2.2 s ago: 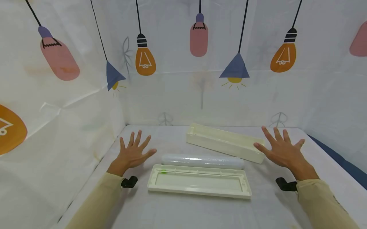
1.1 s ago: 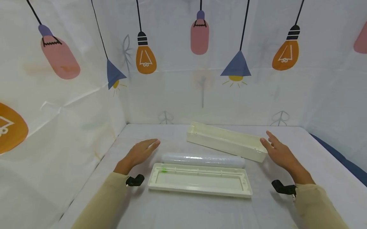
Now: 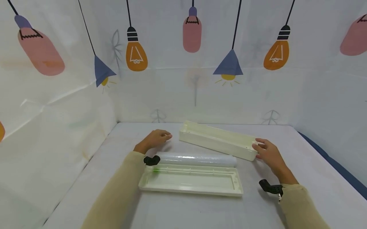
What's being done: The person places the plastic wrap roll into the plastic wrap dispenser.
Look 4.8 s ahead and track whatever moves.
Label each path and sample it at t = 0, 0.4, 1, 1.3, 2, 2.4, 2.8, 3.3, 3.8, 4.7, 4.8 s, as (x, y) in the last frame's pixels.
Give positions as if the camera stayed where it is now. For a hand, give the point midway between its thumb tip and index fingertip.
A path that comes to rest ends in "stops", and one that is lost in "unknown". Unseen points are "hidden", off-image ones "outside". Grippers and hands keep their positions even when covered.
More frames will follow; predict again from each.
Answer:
cream plastic wrap dispenser box: (218, 141) (218, 141) (219, 141) (218, 140) (219, 140) (218, 139) (218, 138) (218, 137) (216, 137) (208, 136) (207, 136)
left hand: (170, 136) (176, 132) (181, 129) (182, 128) (182, 129) (182, 129) (181, 127) (180, 126) (177, 126) (168, 128) (167, 128)
right hand: (257, 142) (257, 142) (257, 143) (256, 144) (255, 145) (257, 143) (257, 142) (257, 141) (255, 141) (248, 138) (247, 138)

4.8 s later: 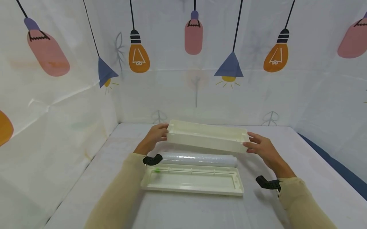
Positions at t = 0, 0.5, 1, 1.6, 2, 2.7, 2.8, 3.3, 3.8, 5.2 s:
cream plastic wrap dispenser box: (208, 136) (200, 138) (195, 141) (194, 142) stops
left hand: (168, 129) (161, 133) (158, 137) (156, 139) (156, 140) (154, 141) (154, 142) (149, 144) (149, 151) (155, 158)
right hand: (247, 139) (241, 140) (236, 141) (234, 143) (233, 144) (236, 145) (236, 146) (242, 150) (240, 158) (237, 165)

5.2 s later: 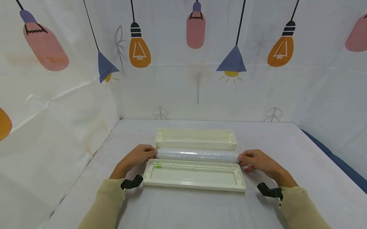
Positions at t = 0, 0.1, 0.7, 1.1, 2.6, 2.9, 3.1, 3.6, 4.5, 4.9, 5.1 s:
plastic wrap roll: (197, 155) (197, 155) (198, 156) (199, 153) (197, 131) stops
left hand: (156, 155) (156, 155) (157, 156) (158, 153) (157, 129) (157, 129) (159, 130) (158, 129) (161, 129) stops
right hand: (239, 161) (239, 162) (238, 163) (240, 159) (240, 134) (238, 132) (237, 132) (236, 131) stops

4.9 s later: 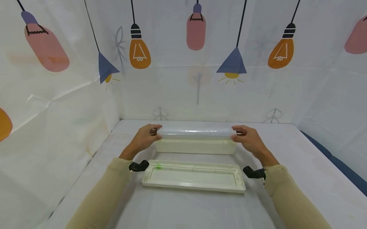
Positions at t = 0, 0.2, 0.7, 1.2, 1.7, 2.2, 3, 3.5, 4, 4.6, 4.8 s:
left hand: (161, 132) (161, 133) (160, 133) (160, 133) (160, 136) (159, 136) (160, 137) (160, 136) (160, 136) (156, 135) (152, 138)
right hand: (233, 132) (233, 133) (232, 133) (232, 134) (232, 134) (231, 135) (230, 135) (230, 135) (231, 135) (237, 134) (239, 139)

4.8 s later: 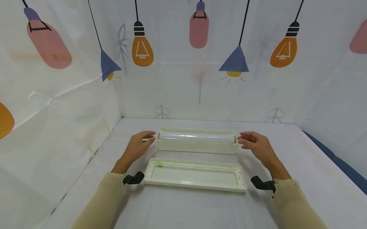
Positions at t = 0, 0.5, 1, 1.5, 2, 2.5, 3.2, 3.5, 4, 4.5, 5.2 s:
cream dispenser lid with label: (196, 175) (196, 175) (196, 175) (196, 175) (195, 175) (196, 176) (195, 172) (193, 170) (192, 166) (194, 163) (196, 154)
left hand: (154, 136) (153, 146) (154, 155) (155, 159) (154, 160) (155, 160) (154, 154) (152, 150) (151, 146) (151, 146) (152, 143)
right hand: (241, 137) (241, 151) (240, 163) (238, 169) (238, 171) (239, 172) (239, 165) (238, 165) (238, 163) (239, 159) (243, 152)

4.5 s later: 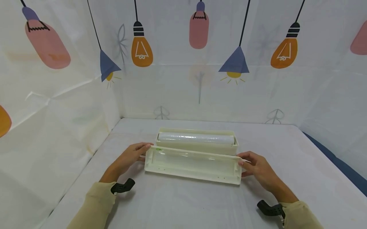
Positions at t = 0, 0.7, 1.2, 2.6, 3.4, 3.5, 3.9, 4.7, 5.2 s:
cream dispenser lid with label: (193, 165) (195, 155) (197, 150) (201, 138) stops
left hand: (150, 147) (151, 144) (153, 141) (156, 131) (158, 130) (158, 131) (158, 131) (158, 134) (158, 134)
right hand: (239, 161) (243, 154) (246, 150) (252, 135) (250, 137) (250, 137) (249, 135) (248, 137) (245, 139)

